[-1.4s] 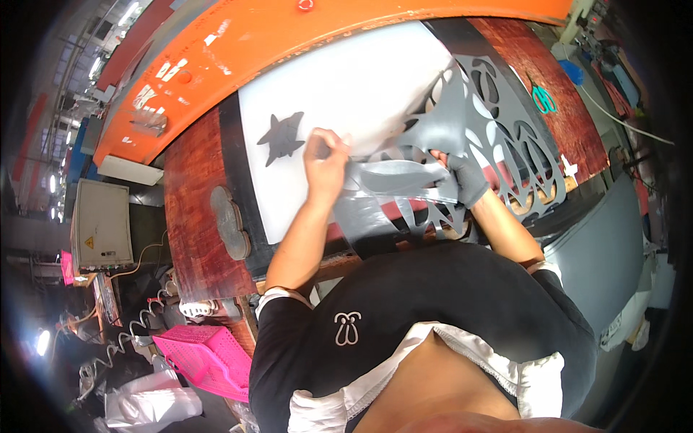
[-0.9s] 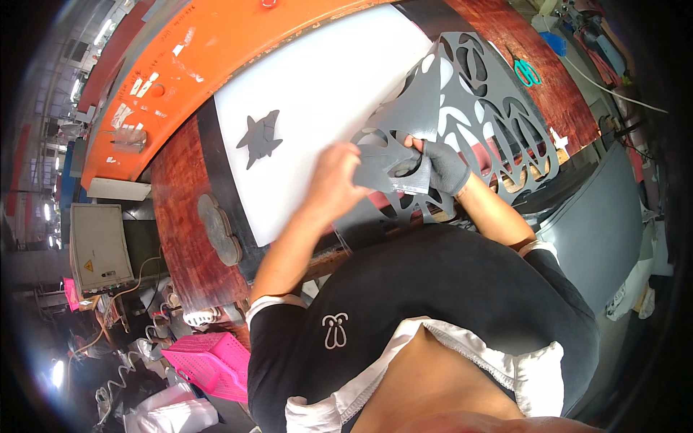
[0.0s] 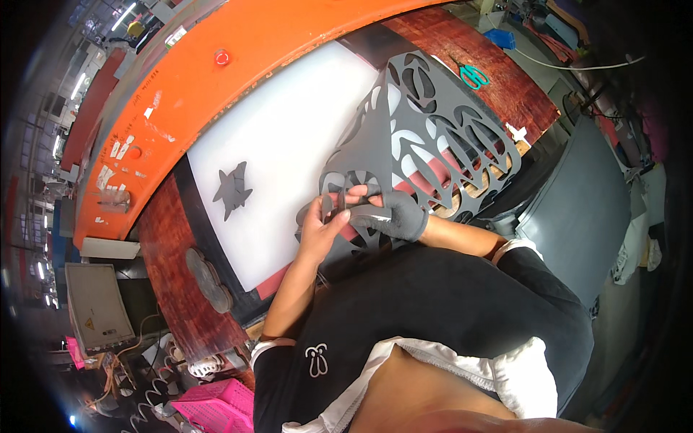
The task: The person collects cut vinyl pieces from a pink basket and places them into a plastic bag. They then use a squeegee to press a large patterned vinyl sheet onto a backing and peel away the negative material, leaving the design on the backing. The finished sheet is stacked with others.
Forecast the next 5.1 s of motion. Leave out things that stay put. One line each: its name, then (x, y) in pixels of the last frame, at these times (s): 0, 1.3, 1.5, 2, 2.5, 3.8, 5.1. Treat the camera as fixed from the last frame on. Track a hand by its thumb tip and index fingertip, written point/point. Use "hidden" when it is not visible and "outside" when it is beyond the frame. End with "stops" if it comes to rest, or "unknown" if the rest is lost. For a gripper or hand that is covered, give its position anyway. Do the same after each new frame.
gray vinyl sheet with cut-out holes: (412, 152) (411, 168) (409, 166) (378, 174) (393, 162) (370, 148) (381, 143)
few curved gray vinyl cutouts: (349, 204) (252, 200) (208, 186) hidden hidden hidden hidden
left hand: (345, 210)/(338, 199) (247, 192)/(237, 183) (202, 182)/(198, 176) (263, 178)/(253, 164) (314, 223)/(303, 204) (284, 157)/(272, 143) (332, 171)/(322, 153)
right hand: (374, 199)/(353, 192) (421, 189)/(411, 186) (409, 183)/(401, 185) (337, 111)/(333, 104) (500, 152)/(511, 141) (435, 196)/(437, 184) (466, 157)/(471, 133)

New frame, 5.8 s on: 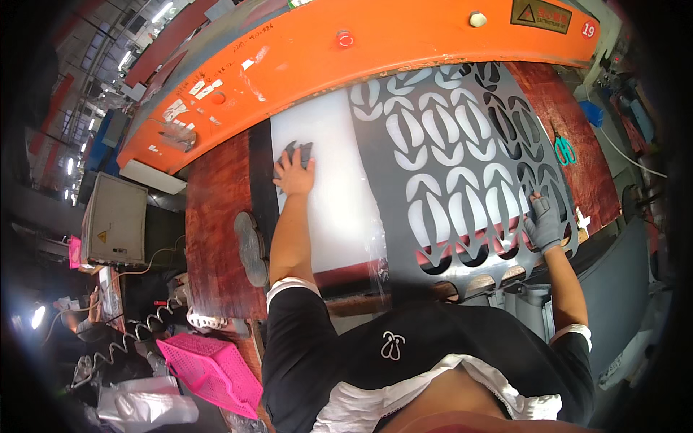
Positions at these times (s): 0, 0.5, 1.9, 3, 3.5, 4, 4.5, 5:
gray vinyl sheet with cut-out holes: (460, 168) (482, 172) (432, 169) (462, 249) (489, 353) outside outside (574, 421)
small pile of dark gray cut pieces: (297, 156) (252, 169) (276, 180) hidden hidden hidden hidden hidden
left hand: (313, 161)/(297, 151) (272, 160)/(257, 154) (375, 249)/(365, 242) (408, 198)/(407, 171) (522, 414)/(533, 405) outside unknown
right hand: (527, 218)/(533, 197) (536, 219)/(539, 202) (565, 233)/(575, 229) (492, 406)/(489, 403) outside outside outside outside

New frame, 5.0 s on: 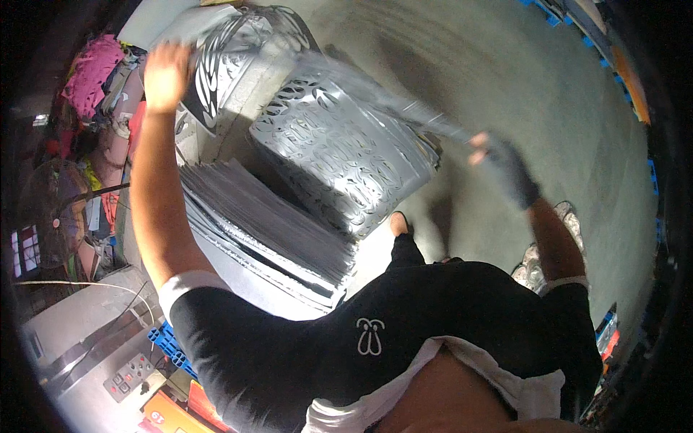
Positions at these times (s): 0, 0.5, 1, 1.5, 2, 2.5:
gray vinyl sheet with cut-out holes: (325, 76) (334, 148) (334, 148) (334, 148) (338, 156) (336, 157)
left hand: (191, 59)/(187, 51) (366, 256)/(360, 252) (386, 234)/(379, 232) (408, 187)/(401, 191) (402, 164)/(384, 171) (406, 194)/(394, 191)
right hand: (478, 159)/(474, 150) (412, 238)/(412, 232) (469, 159)/(471, 158) (468, 173)/(470, 173) (424, 178)/(425, 177) (435, 192)/(438, 193)

